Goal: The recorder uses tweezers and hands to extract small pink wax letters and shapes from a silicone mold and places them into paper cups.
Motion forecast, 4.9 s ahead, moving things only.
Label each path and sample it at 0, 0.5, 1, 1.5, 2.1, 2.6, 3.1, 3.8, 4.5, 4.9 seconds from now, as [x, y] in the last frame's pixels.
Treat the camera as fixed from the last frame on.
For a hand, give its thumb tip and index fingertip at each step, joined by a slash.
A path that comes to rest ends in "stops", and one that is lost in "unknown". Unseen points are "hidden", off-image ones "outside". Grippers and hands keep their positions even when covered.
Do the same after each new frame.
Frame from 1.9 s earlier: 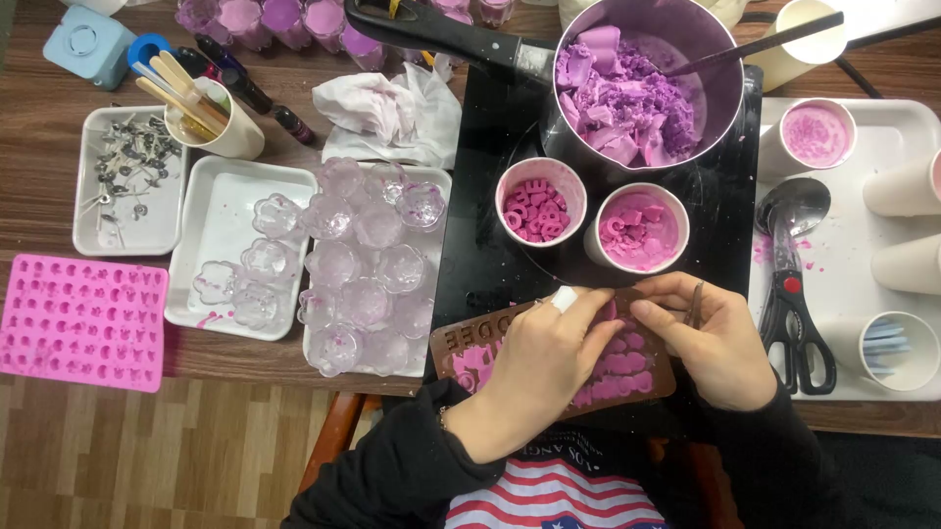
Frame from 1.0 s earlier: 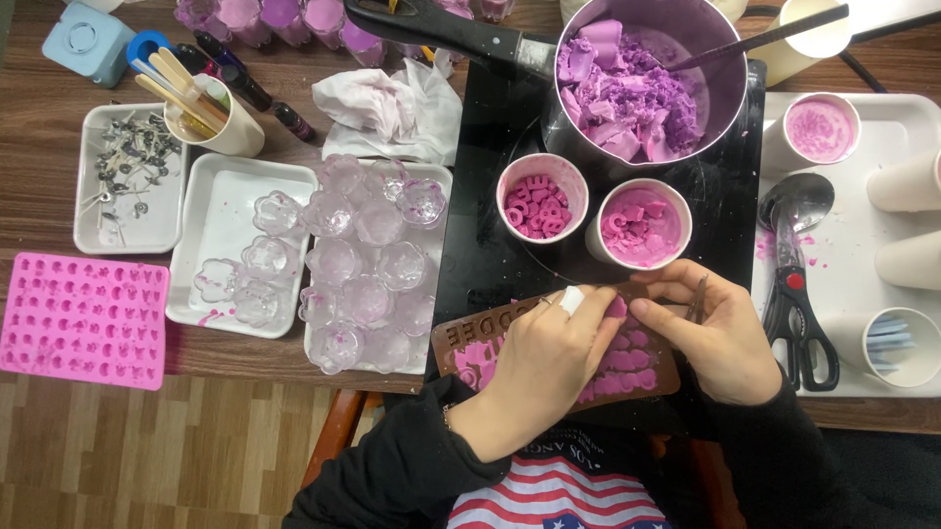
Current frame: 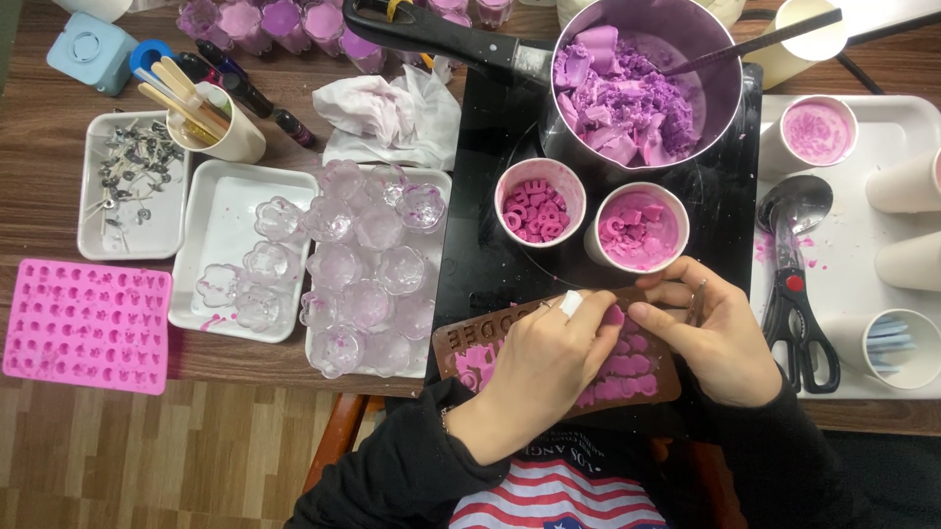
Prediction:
metal tweezers: [697, 306] [695, 306] [691, 311] [690, 312] [697, 308] [698, 308] [698, 306] [695, 300] [713, 306] [727, 318]
small pink wax letter: [613, 314] [617, 315] [620, 317] [620, 318] [613, 317] [612, 315] [607, 313] [594, 310] [569, 314] [580, 324]
left hand: [617, 325]/[609, 303] [620, 330]/[611, 303] [621, 334]/[613, 303] [622, 336]/[613, 303] [615, 327]/[610, 304] [615, 325]/[609, 303] [612, 323]/[607, 299] [599, 321]/[596, 296] [582, 331]/[574, 297] [588, 350]/[594, 311]
right hand: [640, 311]/[641, 282] [640, 310]/[640, 280] [635, 314]/[632, 278] [636, 308]/[639, 284] [641, 308]/[646, 284] [641, 305]/[648, 283] [643, 303]/[647, 279] [633, 301]/[648, 272] [658, 292]/[666, 272] [749, 293]/[692, 312]

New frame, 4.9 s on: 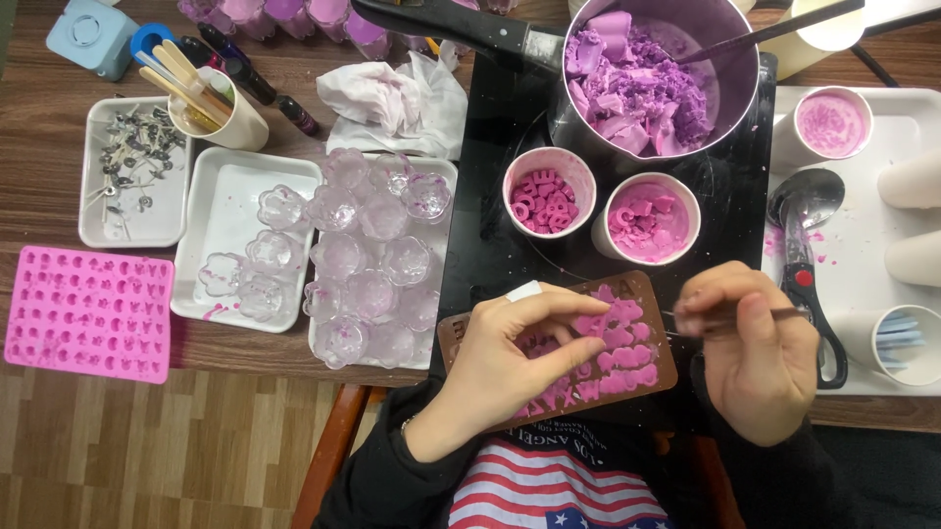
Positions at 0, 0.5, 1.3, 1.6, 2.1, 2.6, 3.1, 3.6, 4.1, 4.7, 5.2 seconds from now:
metal tweezers: [735, 319] [722, 309] [777, 244] [766, 213] [762, 260] [747, 261] [741, 260] [712, 256] [744, 243] [739, 248] [717, 245]
small pink wax letter: [587, 323] [580, 319] [616, 273] [620, 255] [638, 258] [652, 247] [654, 249] [655, 253] [646, 236] [658, 248] [657, 245]
left hand: [595, 350]/[601, 311] [580, 338]/[587, 303] [616, 289]/[621, 266] [623, 271]/[628, 245] [633, 276]/[631, 247] [642, 259]/[639, 240] [645, 261]/[643, 240] [646, 264]/[644, 240] [645, 252]/[646, 224] [641, 255]/[610, 221] [641, 251]/[605, 227]
right hand: [759, 294]/[699, 312] [754, 283]/[682, 305] [779, 233]/[752, 236] [751, 206]/[750, 194] [751, 257]/[745, 254] [740, 260]/[735, 246] [736, 254]/[732, 239] [715, 247]/[702, 227] [740, 239]/[736, 222] [733, 244]/[729, 216] [720, 237]/[706, 216]

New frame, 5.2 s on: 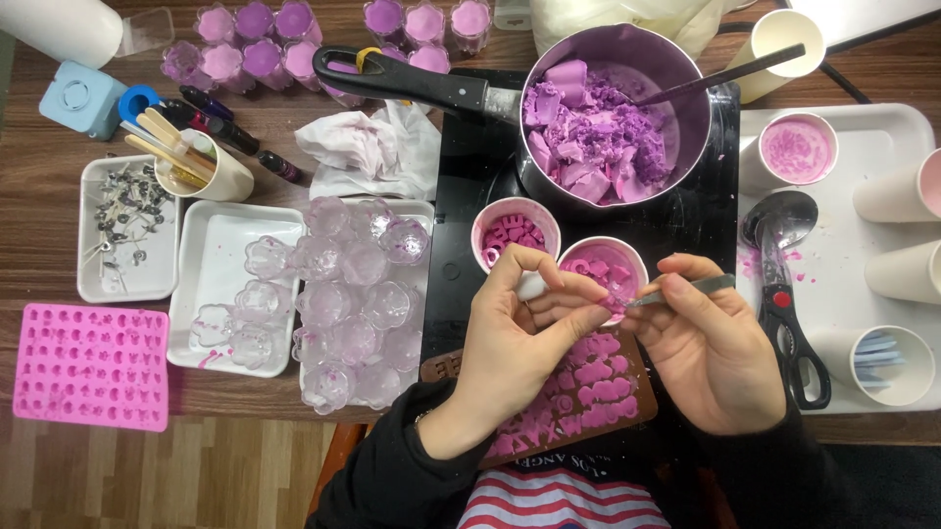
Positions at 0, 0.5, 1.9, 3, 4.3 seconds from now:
metal tweezers: [679, 292] [687, 296] [700, 282] [702, 289] [710, 292]
small pink wax letter: [612, 303] [597, 287] [604, 292] [600, 287] [607, 289]
left hand: [596, 309]/[561, 285] [588, 300]/[588, 268] [588, 296]/[602, 279] [582, 294]/[598, 276] [599, 303]/[604, 276]
right hand: [682, 283]/[667, 264] [646, 294]/[655, 268] [680, 281]/[682, 259] [674, 290]/[678, 270] [682, 285]/[692, 266]

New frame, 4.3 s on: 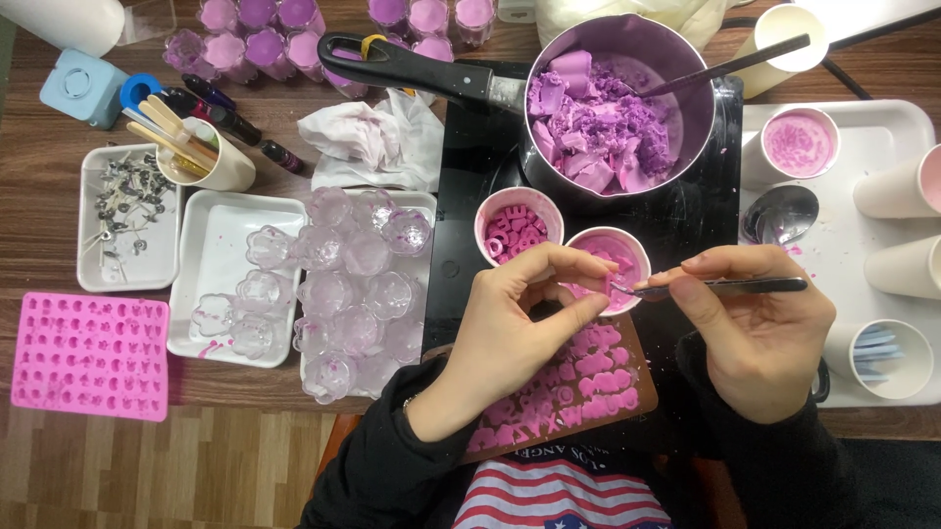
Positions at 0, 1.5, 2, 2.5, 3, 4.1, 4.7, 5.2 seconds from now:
small pink wax letter: [609, 285] [614, 289] [616, 291] [613, 284] [598, 274] [601, 271] [607, 265] [611, 268]
left hand: [601, 299]/[606, 272] [609, 298]/[600, 243] [611, 299]/[610, 248] [610, 294]/[611, 247] [593, 282]/[595, 227] [598, 281]/[603, 239] [591, 272]/[602, 254] [604, 285]/[606, 257]
right hand: [684, 281]/[694, 262] [683, 282]/[693, 263] [679, 274]/[684, 259] [688, 271]/[693, 259] [669, 281]/[682, 266] [663, 275]/[675, 260] [690, 283]/[712, 268] [676, 278]/[696, 272]

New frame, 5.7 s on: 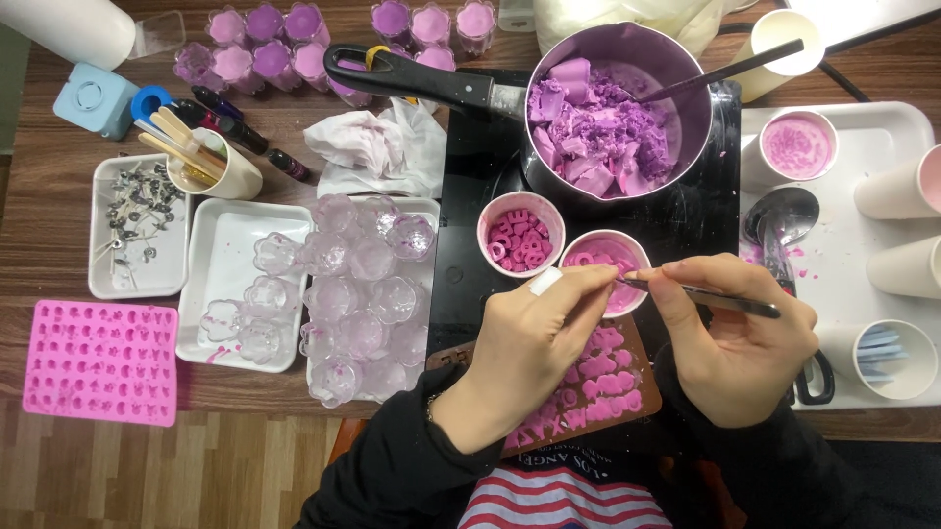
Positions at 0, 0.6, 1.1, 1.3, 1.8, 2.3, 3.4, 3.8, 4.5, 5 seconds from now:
metal tweezers: [698, 294] [705, 290] [725, 288] [727, 292] [714, 297] [704, 293] [714, 298] [720, 294] [721, 294] [730, 291]
left hand: [609, 293]/[611, 266] [602, 290]/[607, 260] [608, 288]/[608, 241] [617, 298]/[620, 246] [615, 299]/[616, 259] [610, 300]/[621, 262] [613, 297]/[609, 261] [620, 302]/[614, 264] [620, 305]/[612, 265] [604, 300]/[604, 262]
right hand: [656, 279]/[675, 261] [670, 273]/[688, 263] [692, 273]/[710, 263] [696, 275]/[714, 269] [677, 282]/[697, 263] [662, 278]/[682, 255] [676, 283]/[690, 265] [684, 278]/[703, 262] [687, 279]/[705, 269] [700, 273]/[719, 269]

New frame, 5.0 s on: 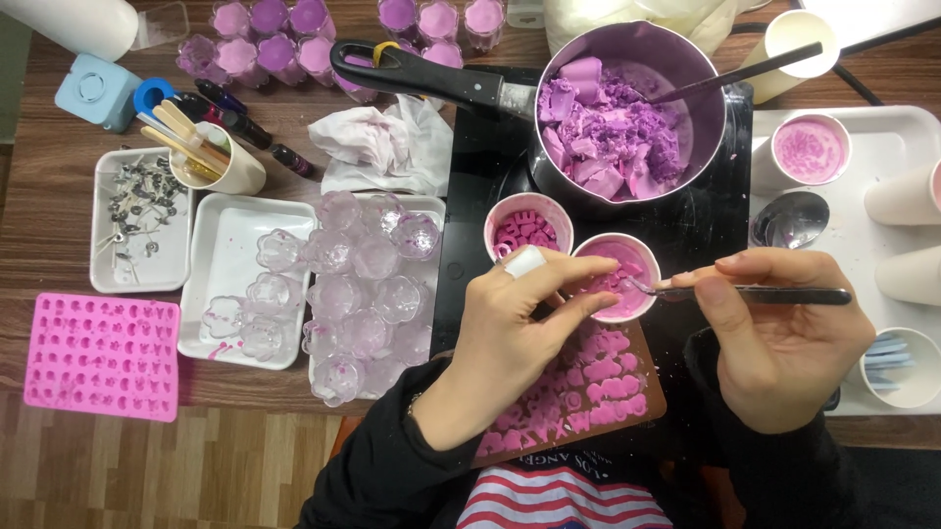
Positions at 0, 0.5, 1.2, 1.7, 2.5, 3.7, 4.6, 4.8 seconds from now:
brown silicone alphabet mold: [550, 382] [550, 382] [550, 382] [550, 382] [547, 389] [537, 397] stops
metal tweezers: [740, 294] [719, 297] [731, 301] [709, 297] [723, 354] [662, 381] hidden hidden
small pink wax letter: [613, 281] [622, 285] [609, 275] [543, 247] hidden hidden hidden hidden
left hand: [611, 301]/[612, 263] [614, 293]/[620, 263] [613, 295]/[600, 259] [543, 265]/[536, 228] [575, 363]/[568, 310] [575, 333]/[574, 325] [581, 340]/[586, 336] [581, 340]/[587, 335]
right hand: [709, 275]/[728, 271] [677, 283]/[697, 261] [688, 278]/[717, 266] [670, 280]/[692, 272] [699, 338]/[705, 320] [623, 363]/[620, 348] [597, 364]/[596, 337] [598, 363]/[597, 342]

